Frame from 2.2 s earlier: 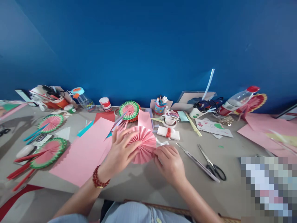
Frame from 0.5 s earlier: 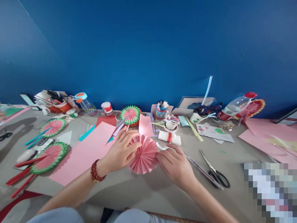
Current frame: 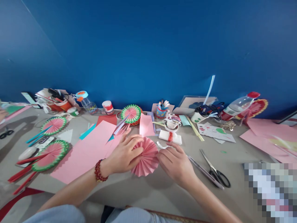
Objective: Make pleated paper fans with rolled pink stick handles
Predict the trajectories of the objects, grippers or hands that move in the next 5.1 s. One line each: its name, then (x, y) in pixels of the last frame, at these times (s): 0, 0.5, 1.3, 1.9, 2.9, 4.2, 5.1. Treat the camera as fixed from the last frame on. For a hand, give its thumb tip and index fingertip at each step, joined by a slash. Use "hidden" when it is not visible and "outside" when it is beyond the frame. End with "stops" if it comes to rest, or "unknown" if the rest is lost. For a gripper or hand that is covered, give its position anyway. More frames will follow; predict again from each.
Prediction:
pink pleated paper fan with striped rim and pink handles: (143, 157) (143, 155) (144, 151) (144, 151) (142, 149) (158, 136) (164, 162)
left hand: (141, 155)/(143, 153) (141, 155)/(140, 153) (143, 154)/(146, 153) (143, 152)/(146, 152) (148, 153)/(151, 153) (155, 155)/(155, 150) (150, 163)/(151, 163)
right hand: (160, 155)/(157, 157) (161, 156)/(158, 159) (161, 154)/(158, 156) (161, 154)/(158, 158) (161, 154)/(158, 157) (156, 154)/(151, 155) (159, 151)/(155, 143)

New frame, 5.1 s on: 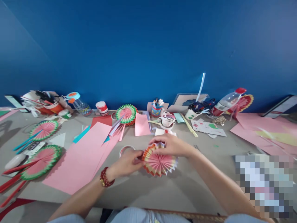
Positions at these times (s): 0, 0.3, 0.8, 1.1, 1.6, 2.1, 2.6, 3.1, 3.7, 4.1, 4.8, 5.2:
pink pleated paper fan with striped rim and pink handles: (159, 160) (154, 156) (154, 161) (153, 157) (153, 162) (152, 159) (156, 160) (152, 157) (151, 159) (150, 157) stops
left hand: (146, 162)/(147, 161) (143, 156)/(146, 144) (140, 153)/(140, 155) (138, 154)/(137, 156) (139, 157)/(139, 158) (139, 158)/(138, 160) (143, 154)/(143, 155) (140, 152)/(141, 149) (145, 147)/(143, 147) (143, 147)/(138, 150) (138, 146)/(138, 147) (140, 146)/(141, 144)
right hand: (154, 149)/(150, 142) (154, 145)/(154, 144) (152, 149)/(156, 148) (154, 145)/(159, 145) (150, 154)/(149, 150) (152, 150)/(155, 150) (148, 152)/(149, 146) (151, 148)/(150, 144) (146, 148)/(145, 144) (147, 146)/(147, 140) (148, 145)/(145, 137) (148, 143)/(144, 136)

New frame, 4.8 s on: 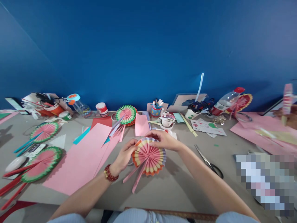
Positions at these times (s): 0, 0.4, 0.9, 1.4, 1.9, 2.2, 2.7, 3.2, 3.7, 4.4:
pink pleated paper fan with striped rim and pink handles: (149, 156) (150, 155) (145, 155) (144, 151) (146, 154) (145, 150) (142, 152) (142, 146) (143, 142) (145, 140)
left hand: (138, 147)/(139, 148) (141, 147)/(141, 144) (140, 141)/(139, 141) (141, 139)/(139, 136) (142, 140)/(142, 137) (141, 136)/(139, 138) (143, 139)/(141, 137) (140, 133)/(138, 133) (138, 130)/(137, 131) (138, 129)/(138, 128)
right hand: (149, 145)/(145, 138) (149, 143)/(144, 137) (146, 142)/(144, 137) (147, 144)/(145, 136) (148, 144)/(145, 136) (148, 141)/(146, 133) (146, 145)/(144, 136) (149, 140)/(149, 135) (153, 148)/(154, 141) (149, 144)/(149, 143)

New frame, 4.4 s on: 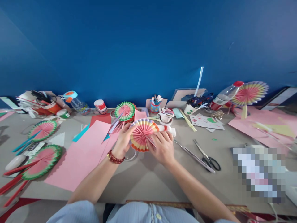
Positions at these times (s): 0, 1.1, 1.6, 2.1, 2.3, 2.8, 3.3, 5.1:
pink pleated paper fan with striped rim and pink handles: (144, 136) (145, 134) (144, 133) (140, 129) (140, 129) (142, 128) (142, 126) (142, 126)
right hand: (149, 140)/(148, 139) (149, 135)/(148, 136) (150, 137)/(149, 134) (149, 144)/(156, 133) (151, 142)/(151, 135) (157, 139)/(154, 136) (155, 139)/(152, 135) (151, 143)/(148, 140)

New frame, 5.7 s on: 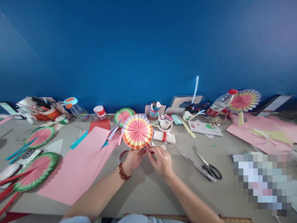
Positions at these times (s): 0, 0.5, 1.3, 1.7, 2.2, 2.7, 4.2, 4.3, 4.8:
pink pleated paper fan with striped rim and pink handles: (137, 132) (140, 133) (146, 132) (145, 129) (151, 132) (151, 132) (152, 137) (152, 136) (151, 135)
left hand: (144, 146)/(144, 142) (145, 145)/(146, 146) (148, 148)/(149, 146) (147, 146)/(147, 146) (149, 148)/(151, 151) (150, 150)/(154, 151) (147, 147)/(148, 143) (148, 147)/(148, 142) (148, 149)/(150, 148)
right hand: (149, 151)/(148, 152) (149, 150)/(151, 155) (148, 150)/(150, 152) (150, 148)/(153, 146) (152, 148)/(152, 147) (151, 147)/(153, 150) (151, 152)/(150, 146) (151, 152)/(150, 146) (150, 152)/(147, 148)

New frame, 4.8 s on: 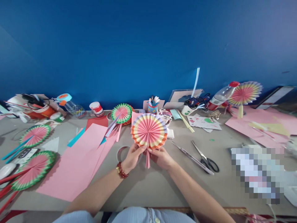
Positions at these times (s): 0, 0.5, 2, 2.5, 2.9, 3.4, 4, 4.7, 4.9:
left hand: (146, 145)/(148, 144) (146, 144)/(146, 143) (148, 147)/(149, 143) (149, 146)/(150, 145) (149, 147)/(149, 144) (152, 150)/(150, 146) (149, 147)/(147, 141) stops
right hand: (148, 149)/(145, 145) (146, 148)/(145, 146) (151, 142)/(151, 144) (154, 142)/(151, 141) (152, 141)/(152, 143) (156, 139)/(156, 145) (153, 141)/(153, 145) stops

